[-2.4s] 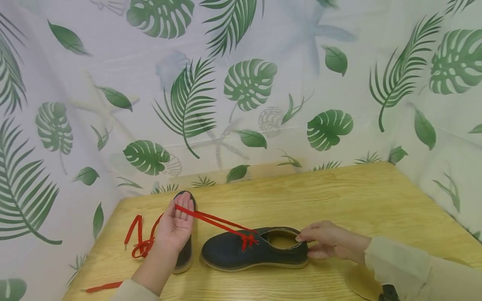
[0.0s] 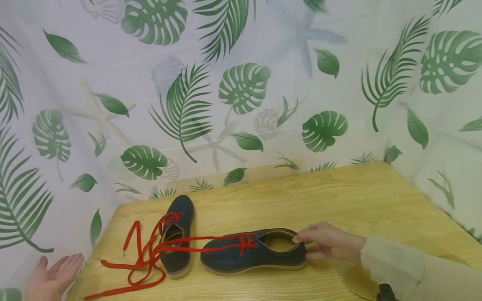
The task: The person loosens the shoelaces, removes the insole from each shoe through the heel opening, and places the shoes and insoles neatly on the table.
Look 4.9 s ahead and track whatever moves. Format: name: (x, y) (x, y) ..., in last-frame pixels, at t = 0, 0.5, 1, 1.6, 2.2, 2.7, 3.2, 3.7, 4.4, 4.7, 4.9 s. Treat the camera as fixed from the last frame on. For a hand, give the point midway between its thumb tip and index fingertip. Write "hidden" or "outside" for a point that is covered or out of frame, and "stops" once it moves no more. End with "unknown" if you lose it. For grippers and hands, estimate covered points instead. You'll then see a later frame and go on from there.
left hand: (78, 250) (117, 225) (157, 211) (203, 206) (250, 232) (253, 236) stops
right hand: (298, 233) (298, 233) (297, 233) (297, 232) (297, 232) (297, 232) (295, 226) (285, 215) (275, 233) (279, 233) (279, 233)

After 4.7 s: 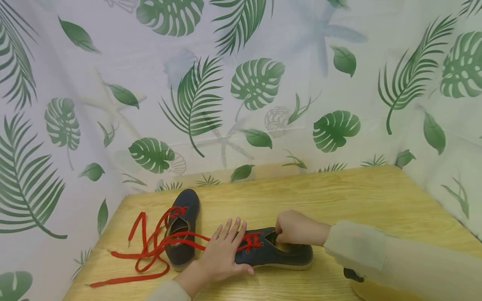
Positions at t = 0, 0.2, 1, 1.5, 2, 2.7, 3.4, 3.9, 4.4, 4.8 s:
tan insole: hidden hidden hidden hidden hidden (284, 241) (287, 236) (291, 233) (293, 232) (295, 231)
right hand: (287, 233) (287, 233) (285, 236) (284, 236) (288, 232) (290, 226) (290, 218) (299, 214) (298, 221) (309, 229)

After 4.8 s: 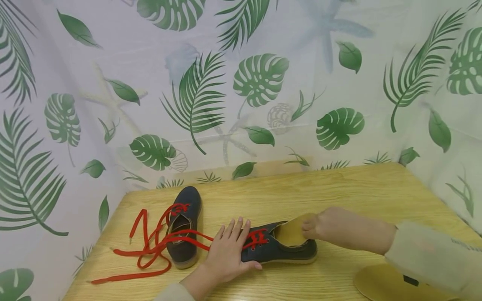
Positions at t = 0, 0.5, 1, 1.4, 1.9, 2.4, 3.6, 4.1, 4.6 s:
tan insole: (297, 230) (300, 228) (305, 226) (308, 225) (306, 224) (308, 223) (315, 217) (318, 216) (331, 211)
right hand: (312, 228) (319, 222) (329, 220) (332, 218) (310, 226) (310, 226) (307, 225) (306, 227) (323, 217)

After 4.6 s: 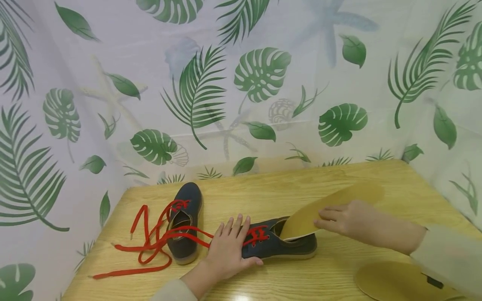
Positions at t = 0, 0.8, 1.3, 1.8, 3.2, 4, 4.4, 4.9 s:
tan insole: (332, 209) (371, 212) (392, 220) (391, 227) (392, 230) (390, 227) stops
right hand: (323, 214) (371, 210) (386, 214) (385, 223) (376, 222) (326, 213) (312, 205) (297, 207)

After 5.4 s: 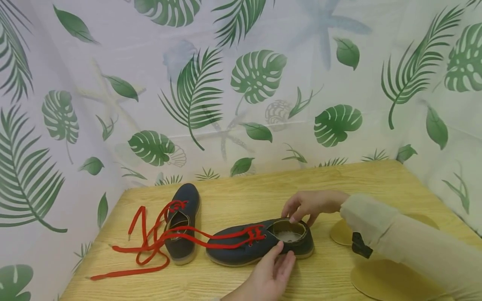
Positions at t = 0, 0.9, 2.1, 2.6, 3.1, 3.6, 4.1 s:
navy shoe with red laces: (260, 242) (255, 246) (236, 225) (227, 222) (224, 221) stops
left hand: (288, 240) (272, 240) (233, 222) (224, 216) (219, 216) stops
right hand: (290, 214) (283, 231) (257, 223) (247, 219) (242, 219) (242, 219) (265, 211)

